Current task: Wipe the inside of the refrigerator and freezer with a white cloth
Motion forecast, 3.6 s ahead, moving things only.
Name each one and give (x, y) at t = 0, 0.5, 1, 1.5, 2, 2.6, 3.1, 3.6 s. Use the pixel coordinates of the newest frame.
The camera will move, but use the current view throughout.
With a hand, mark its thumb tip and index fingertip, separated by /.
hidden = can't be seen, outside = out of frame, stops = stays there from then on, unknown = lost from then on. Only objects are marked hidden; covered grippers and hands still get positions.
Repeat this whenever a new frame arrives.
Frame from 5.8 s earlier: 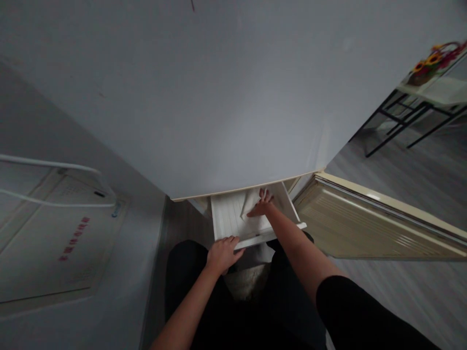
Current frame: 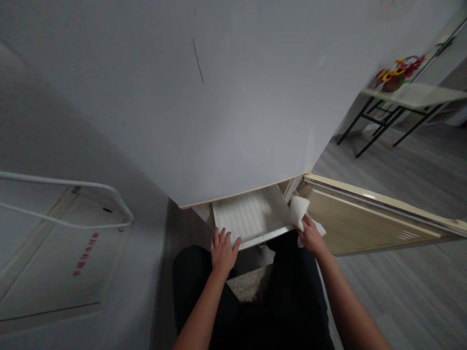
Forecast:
white cloth: (301, 214) (272, 196) (270, 195) (273, 198) (272, 193) (295, 215) (298, 220) (269, 246)
right hand: (300, 228)/(295, 218) (275, 209)/(271, 201) (266, 202)/(261, 197) (284, 210)/(283, 194) (275, 193)/(276, 190) (298, 217)/(291, 221) (301, 214)/(294, 218) (257, 245)/(254, 241)

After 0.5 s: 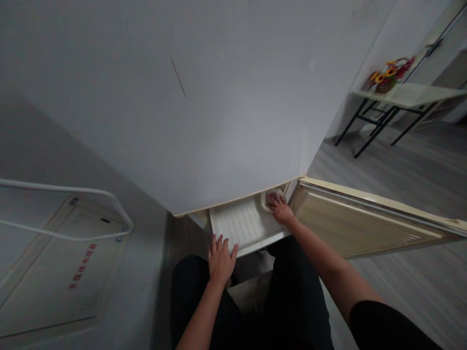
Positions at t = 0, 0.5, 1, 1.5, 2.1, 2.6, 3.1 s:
white cloth: (270, 199) (268, 199) (271, 202) (269, 196) (293, 218) (296, 223) (267, 250)
right hand: (273, 212)/(269, 204) (264, 206)/(259, 200) (282, 213)/(280, 197) (272, 196)/(274, 193) (296, 220)/(290, 224) (299, 217)/(293, 221) (255, 251)/(252, 246)

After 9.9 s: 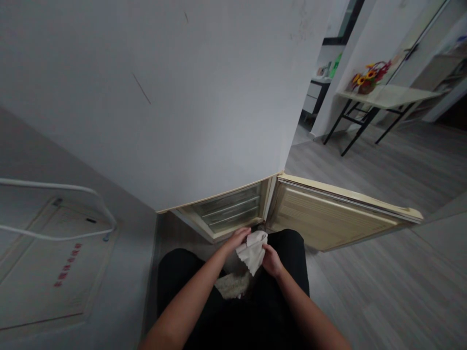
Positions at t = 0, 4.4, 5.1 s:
white ribbed freezer drawer: (233, 214) (236, 223) (238, 223)
left hand: (250, 224)/(248, 228) (224, 242)/(221, 241) (219, 245)/(217, 241)

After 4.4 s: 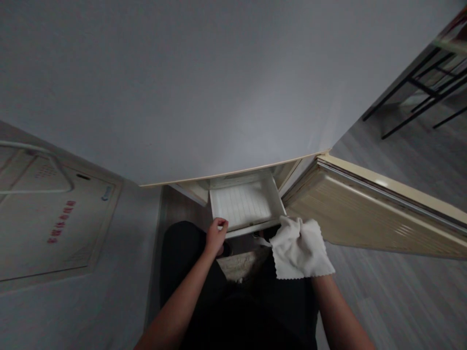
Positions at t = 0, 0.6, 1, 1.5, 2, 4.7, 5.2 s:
white cloth: hidden hidden (237, 198) (228, 199) (254, 201) (221, 220) (214, 214)
left hand: (230, 223)/(227, 222) (223, 224)/(222, 219) (223, 225)/(222, 221) (222, 225)/(222, 222) (224, 225)/(223, 221) (222, 226)/(220, 220) (215, 222)/(210, 217)

